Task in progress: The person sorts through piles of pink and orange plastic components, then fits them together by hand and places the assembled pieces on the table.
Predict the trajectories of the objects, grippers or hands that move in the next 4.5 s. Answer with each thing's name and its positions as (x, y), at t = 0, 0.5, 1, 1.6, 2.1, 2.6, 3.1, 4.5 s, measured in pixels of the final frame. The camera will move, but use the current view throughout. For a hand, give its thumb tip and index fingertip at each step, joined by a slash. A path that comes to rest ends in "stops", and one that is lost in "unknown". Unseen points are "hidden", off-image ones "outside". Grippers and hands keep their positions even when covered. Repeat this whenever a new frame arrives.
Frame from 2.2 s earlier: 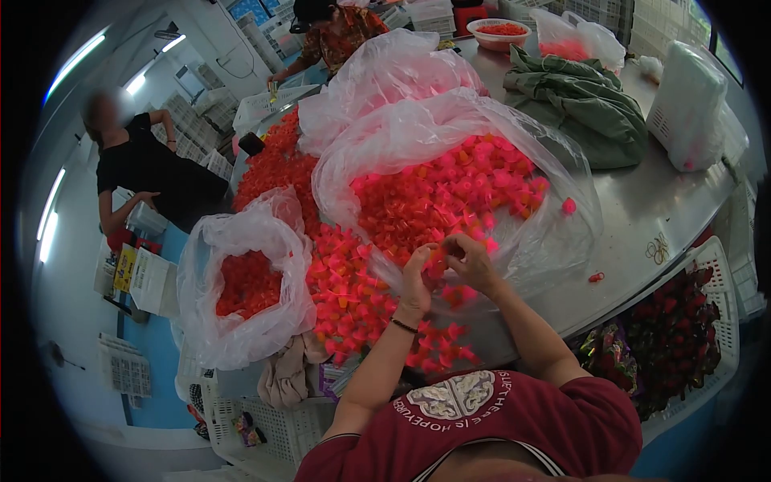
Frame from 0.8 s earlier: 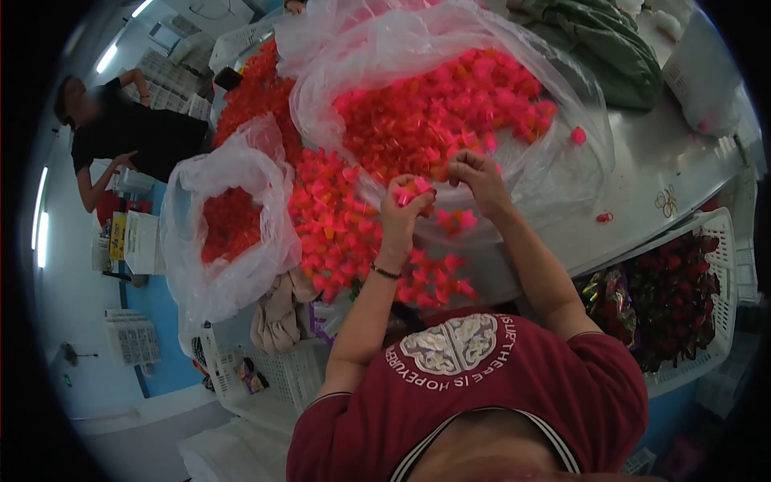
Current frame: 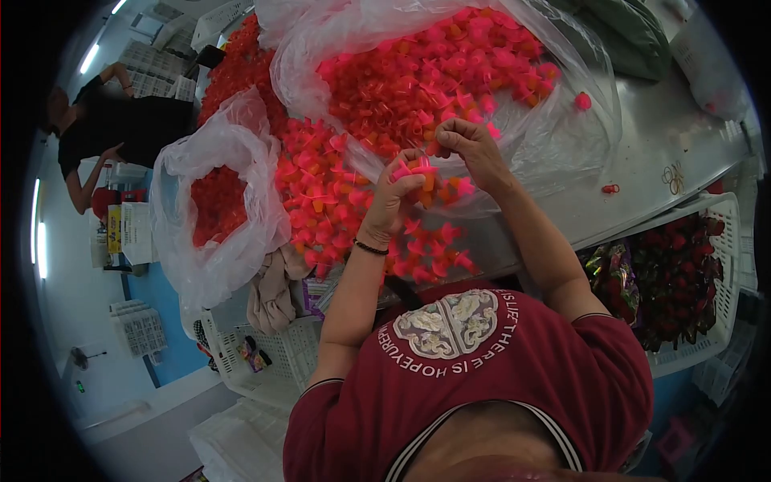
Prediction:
pink and orange plastic piece: (420, 170) (415, 180) (416, 177) (404, 185) (396, 194) hidden hidden hidden
pink and orange plastic piece: hidden hidden hidden (388, 166) (383, 167) (377, 174) (364, 177) (366, 181)
small red plastic ring piece: hidden (429, 163) (427, 159) (415, 163) (411, 172) hidden hidden hidden
left hand: (422, 173)/(419, 153) (401, 172)/(416, 183) (402, 170)/(417, 177) (393, 158)/(406, 162) (395, 163)/(401, 167) (393, 174)/(391, 172) (377, 177)/(381, 175) (388, 182)/(382, 173)
right hand: (440, 132)/(437, 141) (432, 146)/(433, 152) (429, 143)/(430, 152) (422, 148)/(431, 159) (417, 157)/(425, 172) (409, 170)/(416, 188) (398, 195)/(410, 194) (395, 217)/(402, 209)

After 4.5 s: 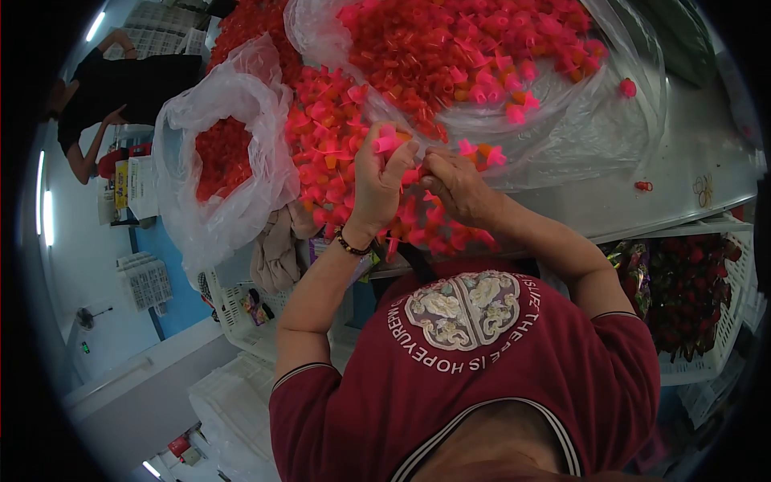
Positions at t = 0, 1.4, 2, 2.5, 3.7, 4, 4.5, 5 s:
pink and orange plastic piece: (388, 141) (351, 133) (400, 143) (405, 145) (408, 146) (412, 150) hidden hidden
left hand: (413, 144)/(406, 134) (365, 136)/(349, 117) (407, 147)/(396, 141) (423, 152)/(414, 141) (427, 151)/(415, 137) (426, 160)/(415, 132) (371, 173)/(352, 143) (394, 163)/(390, 137)
right hand: (417, 184)/(426, 176) (429, 143)/(419, 131) (428, 144)/(416, 132) (437, 139)/(425, 128) (434, 136)/(437, 139) (429, 141)/(433, 145) (436, 132)/(441, 128) (435, 138)/(437, 129)

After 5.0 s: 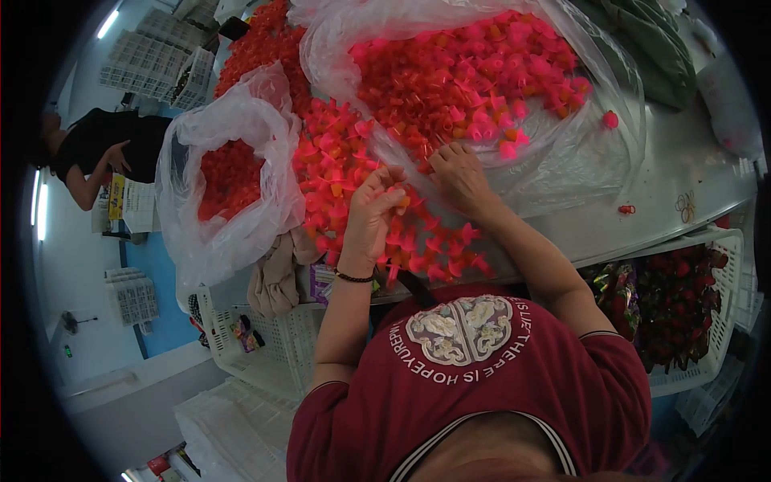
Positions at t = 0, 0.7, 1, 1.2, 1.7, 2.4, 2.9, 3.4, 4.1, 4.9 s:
round pink plastic piece: (610, 119) (610, 119) (610, 119) (610, 119) (610, 119) (610, 119) (610, 119) (610, 119) (603, 98) hidden
pink and orange plastic piece: (399, 199) (406, 182) (401, 181) (418, 185) (420, 189) (417, 188) hidden hidden hidden hidden
left hand: (400, 193)/(396, 169) (418, 184)/(411, 156) (415, 180)/(411, 162) (411, 176)/(425, 159) (405, 169)/(429, 165) (407, 168)/(422, 167) (337, 157)/(311, 137) (484, 200)/(487, 171) (477, 161)/(482, 129) (486, 156)/(477, 130)
right hand: (435, 172)/(437, 164) (444, 159)/(435, 153) (442, 161)/(434, 158) (444, 159)/(437, 153) (444, 164)/(437, 157) (429, 178)/(426, 175) (479, 134)/(482, 131) (488, 129)/(492, 122) (601, 106)/(600, 97) (507, 130)/(514, 104)

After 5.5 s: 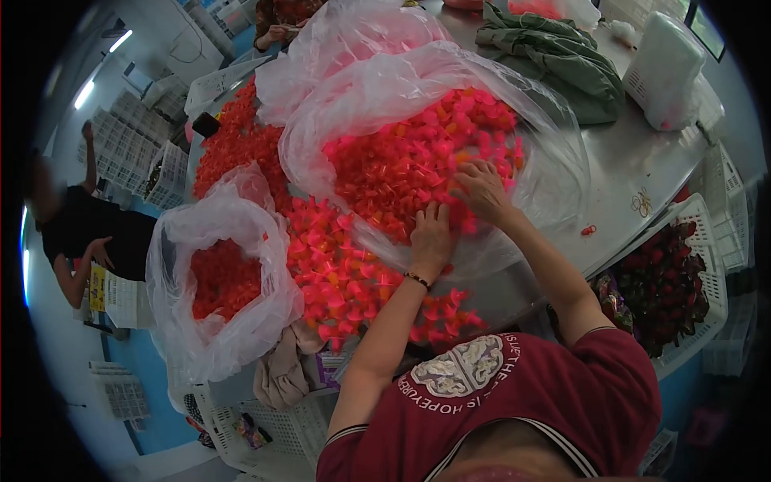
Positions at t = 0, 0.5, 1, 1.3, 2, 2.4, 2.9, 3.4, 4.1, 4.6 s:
pink and orange plastic piece: hidden hidden hidden hidden hidden hidden hidden hidden (443, 290) (404, 275)
left hand: (456, 228)/(445, 207) (452, 233)/(445, 213) (453, 237)/(445, 213) (454, 236)/(447, 211) (455, 239)/(446, 215) (450, 234)/(442, 212) (495, 276)/(503, 263) unknown
right hand: (453, 194)/(457, 174) (411, 222)/(404, 202) (415, 224)/(410, 207) (415, 223)/(410, 208) (415, 223)/(411, 211) (416, 221)/(412, 207) (386, 292)/(368, 278) (415, 342)/(377, 338) (402, 223)/(395, 215) (423, 202)/(419, 195)

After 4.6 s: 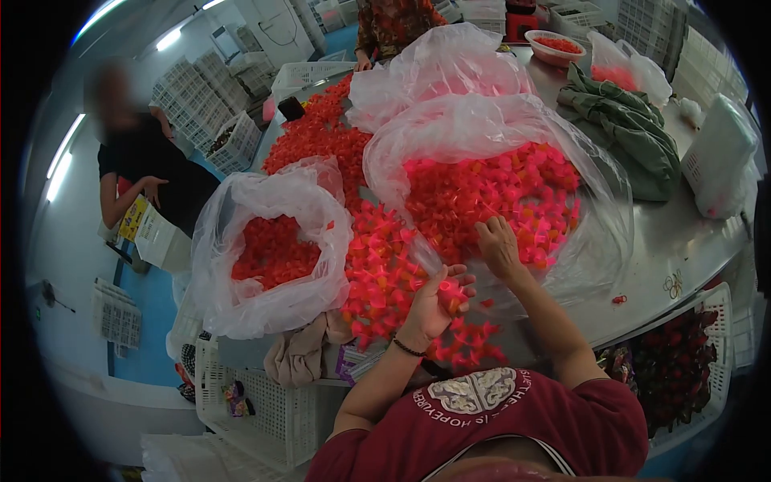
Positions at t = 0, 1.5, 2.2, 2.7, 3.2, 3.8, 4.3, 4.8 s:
pink and orange plastic piece: (451, 294) (448, 274) (451, 283) (448, 294) hidden hidden hidden hidden
pink and orange plastic piece: hidden hidden hidden hidden (386, 289) (427, 286) (443, 294) (443, 296)
small red plastic ring piece: hidden (463, 255) (461, 270) (456, 289) hidden hidden hidden hidden
small red plastic ring piece: (487, 304) (487, 304) (487, 304) (487, 303) (487, 302) (475, 288) (462, 273) (455, 283)
left hand: (442, 270)/(462, 268) (430, 262)/(459, 265) (435, 263)/(454, 287) (443, 274)/(455, 293) (378, 263)/(379, 255) (440, 291)/(434, 265) (444, 291)/(453, 267) (437, 292)/(440, 254)
right hand: (482, 236)/(480, 229) (474, 248)/(469, 249) (469, 264)/(472, 261) (463, 288)/(465, 286) (499, 297)/(500, 291) (483, 286)/(480, 281) (471, 264)/(467, 265) (464, 270)/(456, 273)

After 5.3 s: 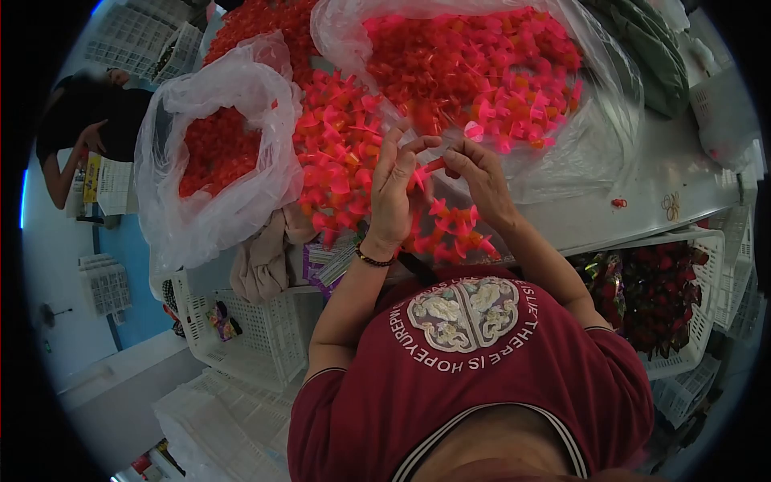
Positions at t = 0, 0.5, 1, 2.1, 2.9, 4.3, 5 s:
pink and orange plastic piece: (418, 177) (421, 184) (420, 191) (427, 253) hidden hidden hidden
left hand: (406, 146)/(410, 121) (411, 155)/(411, 125) (410, 171)/(409, 137) (411, 224)/(424, 206) (342, 117)/(321, 102) (379, 99)/(362, 74) (368, 130)/(363, 106)
right hand: (449, 150)/(446, 163) (445, 161)/(444, 173) (437, 176)/(438, 185) (426, 247)/(436, 242) (438, 183)/(436, 174) (461, 150)/(459, 146) (462, 155)/(457, 149)

